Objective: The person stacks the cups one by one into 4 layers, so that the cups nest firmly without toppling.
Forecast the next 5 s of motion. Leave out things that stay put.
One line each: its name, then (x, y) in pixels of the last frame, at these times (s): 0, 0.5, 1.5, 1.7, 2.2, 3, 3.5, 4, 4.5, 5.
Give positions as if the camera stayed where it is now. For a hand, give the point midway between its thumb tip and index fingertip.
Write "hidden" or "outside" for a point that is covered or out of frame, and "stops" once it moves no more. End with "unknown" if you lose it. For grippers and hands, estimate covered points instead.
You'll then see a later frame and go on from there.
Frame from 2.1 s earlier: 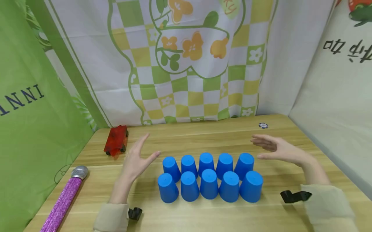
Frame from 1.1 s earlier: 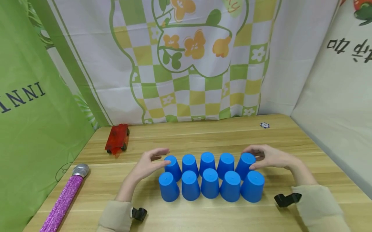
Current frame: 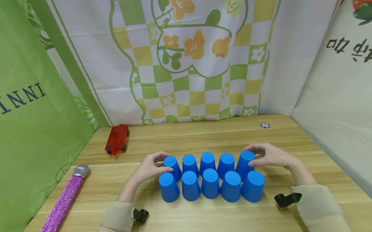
blue plastic cup: (245, 163) (246, 158) (225, 139) (221, 142) (217, 146) stops
blue plastic cup: (172, 168) (172, 168) (172, 168) (172, 167) (171, 166) (168, 163) (167, 160) (164, 150) (176, 144) (189, 145)
left hand: (175, 161) (175, 161) (175, 161) (175, 161) (174, 159) (170, 155) (169, 154) (167, 142) (181, 137) (193, 138)
right hand: (248, 157) (249, 147) (229, 131) (224, 134) (219, 138) (218, 140) (222, 138) (247, 145) (239, 156) (232, 157)

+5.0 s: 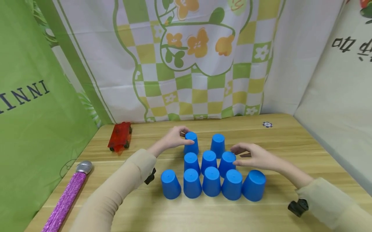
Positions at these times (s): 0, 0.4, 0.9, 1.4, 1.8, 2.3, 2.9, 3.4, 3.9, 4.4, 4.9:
blue plastic cup: (191, 143) (196, 145) (198, 146) stops
blue plastic cup: (227, 163) (227, 163) (227, 163) (227, 163) (227, 163) (232, 157) (239, 146) (238, 145) (235, 147) stops
left hand: (195, 137) (199, 138) (203, 140) (203, 140) (203, 140) (193, 138) (176, 139) (173, 149) (174, 154) (179, 154) (187, 153)
right hand: (234, 156) (231, 157) (229, 158) (229, 158) (229, 159) (235, 150) (244, 136) (241, 135) (237, 138) stops

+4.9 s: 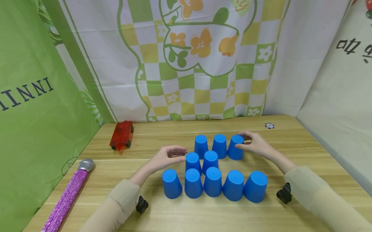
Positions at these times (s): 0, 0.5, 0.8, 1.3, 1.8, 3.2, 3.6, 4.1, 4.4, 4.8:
blue plastic cup: (193, 163) (193, 163) (194, 162) (192, 161) (181, 154) (185, 147) stops
left hand: (189, 153) (194, 156) (195, 158) (194, 156) (182, 147) (188, 139) (188, 140) (189, 141) (188, 141) (181, 140)
right hand: (238, 140) (238, 140) (238, 140) (242, 137) (262, 141) (263, 177) (260, 176) stops

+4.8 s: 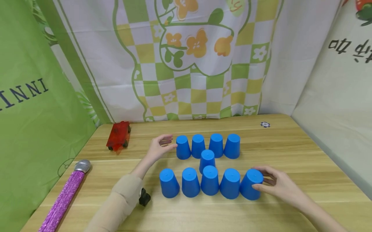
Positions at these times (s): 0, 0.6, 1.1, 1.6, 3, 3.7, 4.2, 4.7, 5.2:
blue plastic cup: (251, 184) (257, 178) (254, 150) (237, 128) (227, 129) stops
blue plastic cup: (169, 183) (169, 183) (169, 183) (169, 183) (169, 182) (167, 179) (163, 172) (163, 154) (173, 136)
left hand: (178, 140) (158, 141) (155, 152) (160, 157) (173, 174) (169, 169) (165, 163) (165, 147) (176, 127)
right hand: (254, 175) (262, 167) (260, 140) (242, 118) (229, 119) (230, 119) (244, 121) (253, 145) (244, 163)

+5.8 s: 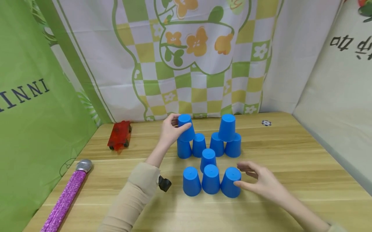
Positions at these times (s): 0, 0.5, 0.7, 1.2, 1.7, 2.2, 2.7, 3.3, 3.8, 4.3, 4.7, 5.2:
blue plastic cup: (231, 182) (231, 182) (231, 182) (232, 182) (231, 182) (237, 180) (252, 152) (244, 107) (220, 103) (209, 114) (208, 123) (207, 127)
left hand: (189, 120) (192, 121) (193, 121) (192, 121) (190, 124) (180, 130) (178, 144) (183, 159) (191, 169) (194, 174) stops
right hand: (237, 173) (234, 173) (234, 173) (233, 173) (233, 173) (240, 169) (258, 143) (251, 98) (224, 93) (210, 106) (208, 116) (208, 119)

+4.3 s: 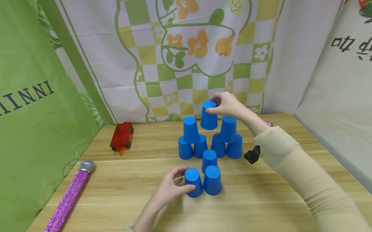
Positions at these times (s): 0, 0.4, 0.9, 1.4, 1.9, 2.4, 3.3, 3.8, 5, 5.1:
blue plastic cup: (209, 115) (209, 124) (208, 128) stops
blue plastic cup: (194, 182) (193, 182) (193, 182) (193, 182) (192, 181) (188, 174) (182, 127) (189, 111) (197, 108) (197, 108)
left hand: (195, 174) (195, 175) (195, 175) (194, 173) (194, 172) (190, 166) (183, 119) (191, 104) (199, 101) (199, 101)
right hand: (211, 107) (209, 117) (209, 120) (210, 121) (210, 114) (233, 103) (238, 150) (224, 165) unknown

